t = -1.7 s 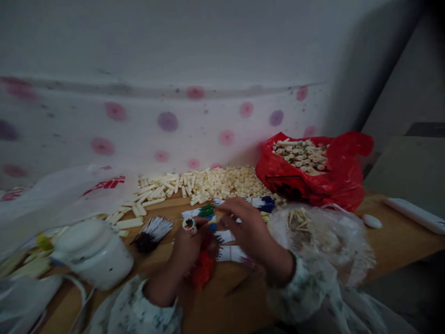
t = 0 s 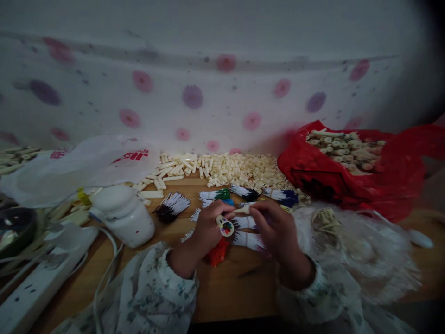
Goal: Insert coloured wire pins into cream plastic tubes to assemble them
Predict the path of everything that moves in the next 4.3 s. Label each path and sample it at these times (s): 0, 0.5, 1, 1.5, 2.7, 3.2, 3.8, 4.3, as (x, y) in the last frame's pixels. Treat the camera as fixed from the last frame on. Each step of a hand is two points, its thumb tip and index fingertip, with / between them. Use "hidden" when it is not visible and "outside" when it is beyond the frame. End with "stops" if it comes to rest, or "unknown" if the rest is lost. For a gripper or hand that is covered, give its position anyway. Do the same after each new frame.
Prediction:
cream plastic tube with coloured pins: (225, 225) (226, 220) (226, 221) (230, 221) (234, 214) (240, 210) stops
small cream plastic cap: (244, 210) (242, 227) (232, 224) (239, 223) (246, 215) (250, 204) stops
left hand: (233, 212)/(235, 215) (231, 214)/(232, 218) (230, 218)/(232, 221) (228, 220)/(232, 223) (236, 219)/(232, 217) (240, 215)/(244, 214) (242, 216)/(241, 221) (243, 217)/(243, 219)
right hand: (254, 209)/(252, 213) (254, 234)/(248, 238) (240, 229)/(235, 230) (247, 225)/(242, 228) (253, 220)/(249, 220) (247, 211)/(247, 198) (242, 212)/(245, 198) (242, 213)/(245, 199)

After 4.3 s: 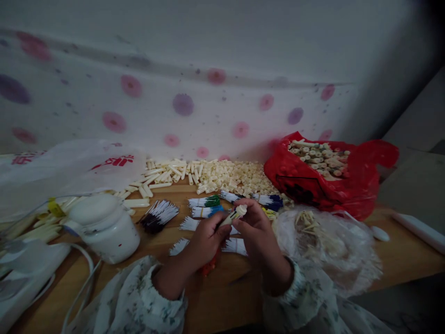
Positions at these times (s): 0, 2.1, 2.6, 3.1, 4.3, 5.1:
left hand: (234, 223)/(234, 225) (222, 215)/(221, 222) (223, 217)/(223, 224) (223, 217)/(223, 225) (228, 220)/(228, 212) (249, 277)/(247, 270)

